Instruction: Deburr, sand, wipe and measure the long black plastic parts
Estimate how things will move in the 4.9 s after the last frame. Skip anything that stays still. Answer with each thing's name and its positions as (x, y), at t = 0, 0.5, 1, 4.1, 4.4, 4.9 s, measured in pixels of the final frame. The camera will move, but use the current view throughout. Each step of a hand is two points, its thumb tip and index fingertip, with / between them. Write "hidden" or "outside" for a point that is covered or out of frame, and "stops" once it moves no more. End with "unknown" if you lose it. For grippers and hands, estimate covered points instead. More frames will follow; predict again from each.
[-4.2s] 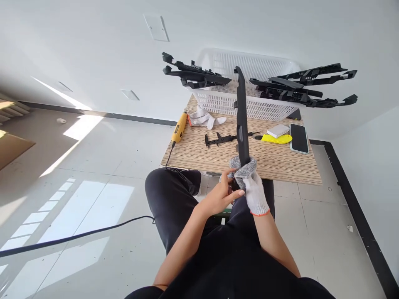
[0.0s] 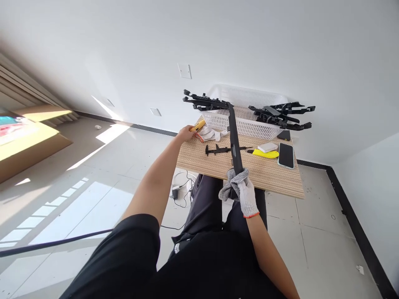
long black plastic part: (235, 145) (237, 148) (234, 146) (242, 122) (243, 125) (251, 121)
grey wiping cloth: (233, 184) (227, 188) (224, 185) (230, 140) (237, 144) (239, 138)
left hand: (196, 132)/(193, 128) (192, 134)/(188, 130) (188, 133)/(184, 127) (234, 180)/(233, 177) (231, 180)/(226, 181) (233, 178)/(236, 164)
right hand: (235, 176)/(233, 173) (234, 178)/(231, 175) (226, 183)/(229, 175) (224, 151)/(234, 138) (225, 150)/(240, 138) (235, 148)/(246, 133)

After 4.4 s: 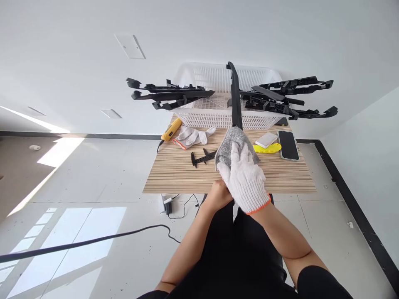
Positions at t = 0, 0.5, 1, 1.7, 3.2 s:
long black plastic part: (237, 119) (246, 112) (256, 113) (232, 114) (228, 110)
grey wiping cloth: (233, 147) (234, 137) (239, 140) (222, 148) (223, 126)
left hand: (233, 191)/(229, 195) (238, 195)/(238, 175) (242, 263)/(259, 258) (223, 181)/(223, 178) (229, 178)/(229, 175)
right hand: (220, 159)/(235, 137) (232, 152)/(242, 128) (236, 154)/(248, 131) (215, 172)/(225, 148) (212, 135)/(221, 131)

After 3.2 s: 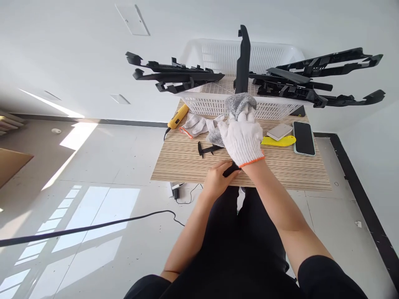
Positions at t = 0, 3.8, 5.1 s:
long black plastic part: (241, 96) (235, 112) (212, 109)
grey wiping cloth: (234, 115) (227, 158) (237, 157)
left hand: (237, 171)/(237, 168) (297, 166)/(309, 149) unknown
right hand: (221, 125)/(231, 120) (238, 159)/(237, 143) (235, 170)/(241, 149)

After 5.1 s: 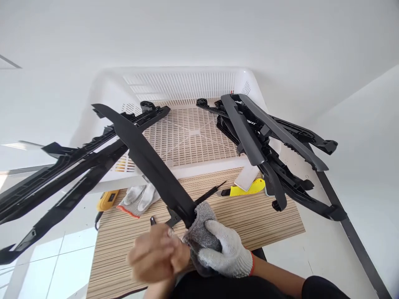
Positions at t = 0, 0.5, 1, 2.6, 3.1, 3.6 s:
long black plastic part: (157, 173) (187, 160) (181, 168) (186, 164) (202, 174) (199, 167)
grey wiping cloth: (203, 235) (208, 214) (199, 223) (204, 231) (212, 240) hidden
right hand: (202, 256)/(205, 223) (203, 231)/(203, 216) (198, 205)/(197, 196) (218, 222)/(217, 201) (206, 244)/(205, 232) unknown

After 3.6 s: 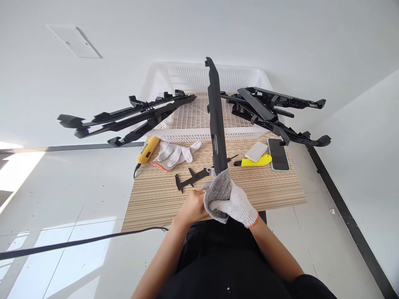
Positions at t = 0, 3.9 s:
long black plastic part: (218, 137) (227, 134)
left hand: (215, 200)/(211, 203) (228, 204)/(228, 201)

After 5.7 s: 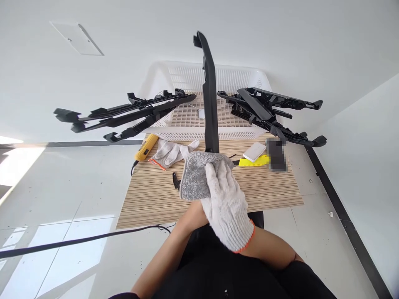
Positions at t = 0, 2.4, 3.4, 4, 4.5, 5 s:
long black plastic part: (211, 129) (209, 136) (212, 142) (214, 135) (219, 136) (215, 138)
grey wiping cloth: (201, 174) (200, 116) (204, 108) (207, 137) (207, 81) (205, 116)
right hand: (209, 189)/(207, 161) (198, 134)/(202, 107) (194, 105)/(200, 85) (197, 145)/(198, 123) (207, 73)/(211, 77) unknown

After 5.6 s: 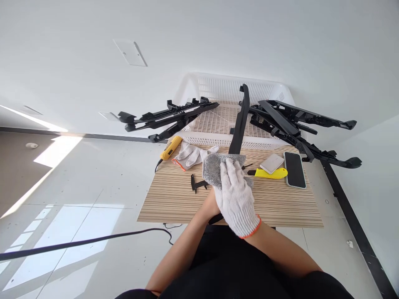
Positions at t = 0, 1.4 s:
left hand: (237, 193)/(235, 180) (231, 184)/(230, 181)

